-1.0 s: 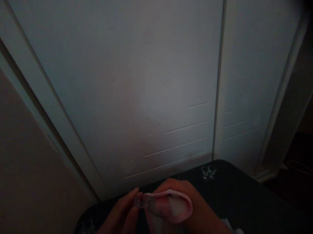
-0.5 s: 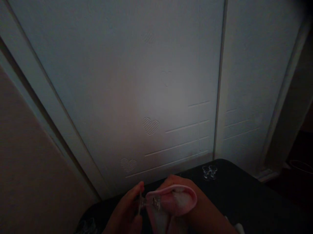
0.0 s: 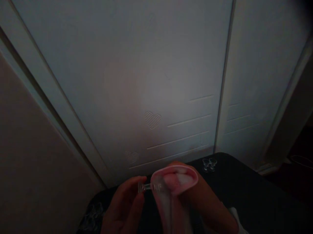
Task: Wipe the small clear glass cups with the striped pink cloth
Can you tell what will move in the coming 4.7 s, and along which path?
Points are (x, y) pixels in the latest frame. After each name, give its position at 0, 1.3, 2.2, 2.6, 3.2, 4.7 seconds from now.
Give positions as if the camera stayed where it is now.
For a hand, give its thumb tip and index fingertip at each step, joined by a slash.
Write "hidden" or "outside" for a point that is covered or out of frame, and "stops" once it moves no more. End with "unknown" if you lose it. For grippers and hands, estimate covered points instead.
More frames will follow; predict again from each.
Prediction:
small clear stemmed glass cup: (151, 187) (147, 177) (168, 177) (174, 181) (168, 195) (165, 203)
striped pink cloth: (174, 190) hidden (173, 184) (175, 188) (166, 201) (165, 199)
left hand: (141, 191)/(141, 183) (142, 187)/(135, 181) (159, 198)/(151, 185) (144, 202)/(147, 194) (162, 213)/(154, 187) (166, 208)/(160, 190)

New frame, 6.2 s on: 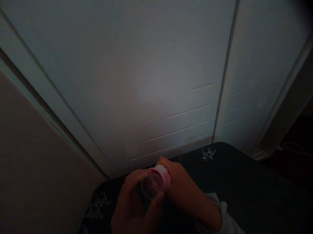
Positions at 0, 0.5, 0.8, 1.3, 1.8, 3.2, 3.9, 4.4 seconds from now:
small clear stemmed glass cup: (153, 185) (138, 170) (142, 169) (149, 171) (158, 183) (152, 174) (147, 176) (149, 175)
striped pink cloth: (162, 177) (156, 172) (159, 168) (166, 164) (171, 166) (174, 179) stops
left hand: (154, 190)/(146, 178) (134, 175)/(128, 165) (135, 176)/(130, 164) (146, 180)/(141, 165) (158, 192)/(154, 180) (147, 179)/(142, 170) (140, 177)/(137, 171) (141, 178)/(139, 171)
right hand: (152, 182)/(161, 179) (152, 179)/(152, 172) (155, 172)/(152, 163) (159, 164)/(157, 156) (162, 161)/(160, 162) (168, 161)/(164, 165) (166, 165)/(160, 166) (167, 164)/(162, 163)

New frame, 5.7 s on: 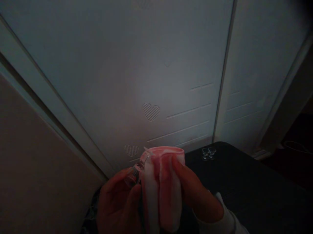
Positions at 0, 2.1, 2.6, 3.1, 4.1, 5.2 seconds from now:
small clear stemmed glass cup: (138, 169) (154, 192) (155, 192) (146, 190) (157, 181) (155, 175)
striped pink cloth: (163, 181) (158, 185) (163, 186) (162, 191) (174, 176) (170, 167)
right hand: (171, 158)/(157, 162) (148, 186)/(148, 181) (153, 181)/(159, 185) (151, 187)/(156, 188) (167, 162)/(160, 171) (155, 171)/(161, 161)

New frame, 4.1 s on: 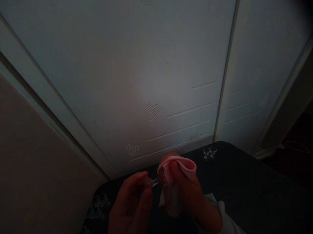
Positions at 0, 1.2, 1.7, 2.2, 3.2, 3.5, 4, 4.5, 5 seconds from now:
small clear stemmed glass cup: (157, 181) (156, 175) (158, 172) (152, 175) (156, 170) (157, 172) (156, 173) (161, 170) (162, 173)
striped pink cloth: (175, 176) (171, 167) (173, 169) (169, 167) (173, 170) (172, 168) (170, 165) (174, 166) (173, 163)
left hand: (148, 186)/(144, 176) (154, 179)/(148, 166) (156, 180)/(151, 167) (149, 178)/(148, 166) (150, 176)/(148, 166) (145, 177)/(144, 168) (153, 179)/(147, 170) (155, 179)/(150, 171) (160, 181)/(154, 172)
right hand: (168, 162)/(160, 171) (155, 171)/(162, 161) (166, 157)/(161, 162) (155, 173)/(158, 165) (167, 158)/(160, 164) unknown

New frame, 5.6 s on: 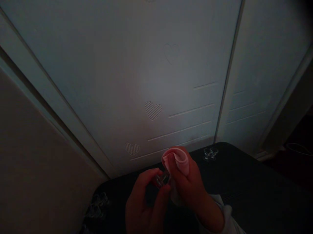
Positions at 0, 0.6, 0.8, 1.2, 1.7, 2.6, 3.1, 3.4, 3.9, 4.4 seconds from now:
small clear stemmed glass cup: (165, 178) (165, 175) (165, 175) (168, 178) (166, 180) (166, 181) (167, 181) (167, 172) (162, 172) (162, 176)
striped pink cloth: (177, 164) (180, 170) (179, 171) (179, 164) (178, 163) (177, 164) (178, 163) (179, 171) (176, 175) (175, 175)
left hand: (163, 182)/(158, 173) (156, 182)/(150, 175) (157, 183)/(151, 174) (168, 185)/(160, 177) (169, 186)/(162, 177) (169, 186)/(162, 178) (169, 186)/(161, 177) (159, 181)/(154, 171) (152, 178)/(148, 171) (153, 180)/(149, 172)
right hand: (167, 158)/(165, 158) (174, 152)/(169, 161) (174, 152)/(168, 161) (169, 157)/(168, 158) (165, 163)/(166, 160) (166, 162)/(165, 161) (169, 157)/(167, 160) (174, 150)/(169, 161) (173, 151)/(166, 164) (167, 157)/(165, 168)

